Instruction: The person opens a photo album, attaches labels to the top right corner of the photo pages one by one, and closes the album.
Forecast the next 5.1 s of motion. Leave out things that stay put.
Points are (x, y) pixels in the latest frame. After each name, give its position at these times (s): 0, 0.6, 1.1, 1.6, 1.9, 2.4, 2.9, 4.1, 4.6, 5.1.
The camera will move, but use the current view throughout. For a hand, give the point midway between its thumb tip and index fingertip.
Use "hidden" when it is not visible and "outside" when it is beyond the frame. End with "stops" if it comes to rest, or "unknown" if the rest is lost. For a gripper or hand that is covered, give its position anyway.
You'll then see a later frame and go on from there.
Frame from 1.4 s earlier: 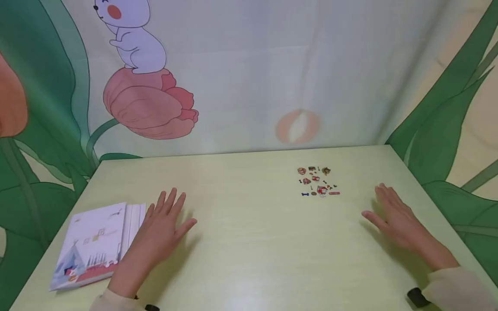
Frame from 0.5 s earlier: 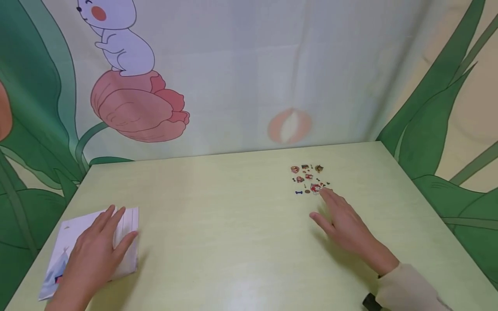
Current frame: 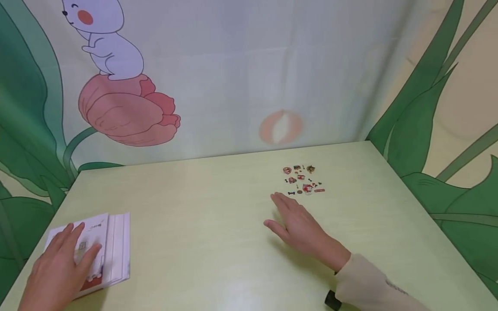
white illustrated photo album: (90, 252) (90, 252) (90, 252) (81, 259) (93, 261) (112, 262) (118, 260) (172, 248) (194, 244) (210, 240)
left hand: (103, 226) (81, 239) (78, 252) (76, 260) (90, 257) (111, 253) (116, 253) (160, 238) (178, 234) (191, 230)
right hand: (261, 202) (217, 215) (188, 220) (166, 231) (162, 237) (157, 247) (162, 252) (202, 244) (219, 242) (231, 237)

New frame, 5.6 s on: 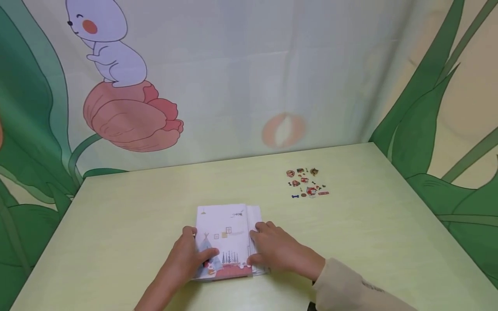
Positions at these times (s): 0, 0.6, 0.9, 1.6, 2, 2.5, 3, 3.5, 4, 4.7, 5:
white illustrated photo album: (227, 241) (241, 242) (244, 244) stops
left hand: (206, 231) (216, 232) (220, 235) (228, 236) (238, 244) (244, 249) (251, 248) (253, 244) (248, 238) (228, 231) (216, 230)
right hand: (244, 239) (255, 241) (259, 242) (259, 239) (258, 237) (257, 236) (254, 222) (252, 219) (251, 215) (248, 219) (248, 220)

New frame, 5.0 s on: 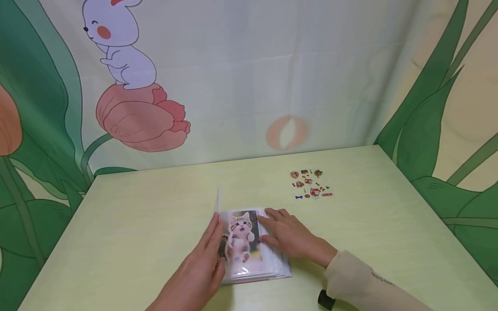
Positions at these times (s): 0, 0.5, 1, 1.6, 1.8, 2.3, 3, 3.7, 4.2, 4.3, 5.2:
white illustrated photo album: (247, 244) (239, 244) (232, 244) (226, 245) (223, 245) stops
left hand: (221, 227) (203, 229) (186, 232) (175, 239) (174, 245) (185, 259) (186, 261) (186, 262) (189, 248) (192, 242) (236, 210)

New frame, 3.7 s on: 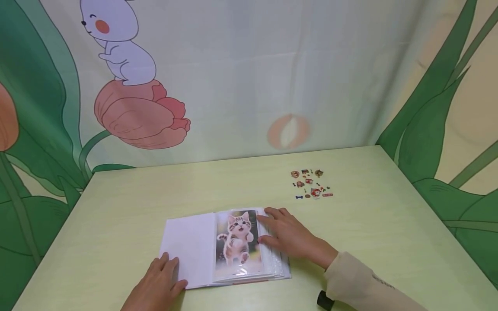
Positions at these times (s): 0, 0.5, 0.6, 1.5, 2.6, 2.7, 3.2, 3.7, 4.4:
clear cartoon sticker sheet: (311, 184) (311, 184) (311, 184) (311, 184) (311, 184) (311, 184) (312, 185) (316, 201) (319, 218)
left hand: (184, 261) (188, 247) (191, 241) (236, 210) (270, 192) (272, 193) (278, 197) (284, 201) (287, 213)

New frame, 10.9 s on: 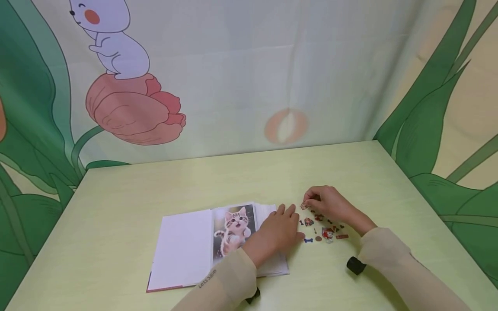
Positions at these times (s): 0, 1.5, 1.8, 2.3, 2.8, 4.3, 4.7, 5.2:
small red cartoon sticker: (304, 206) (293, 199) (284, 199) (270, 201) (257, 204) (246, 212) stops
left hand: (289, 216) (246, 213) (237, 218) (235, 224) (236, 229) unknown
right hand: (293, 198) (283, 193) (275, 192) (261, 194) (249, 194) (239, 201) stops

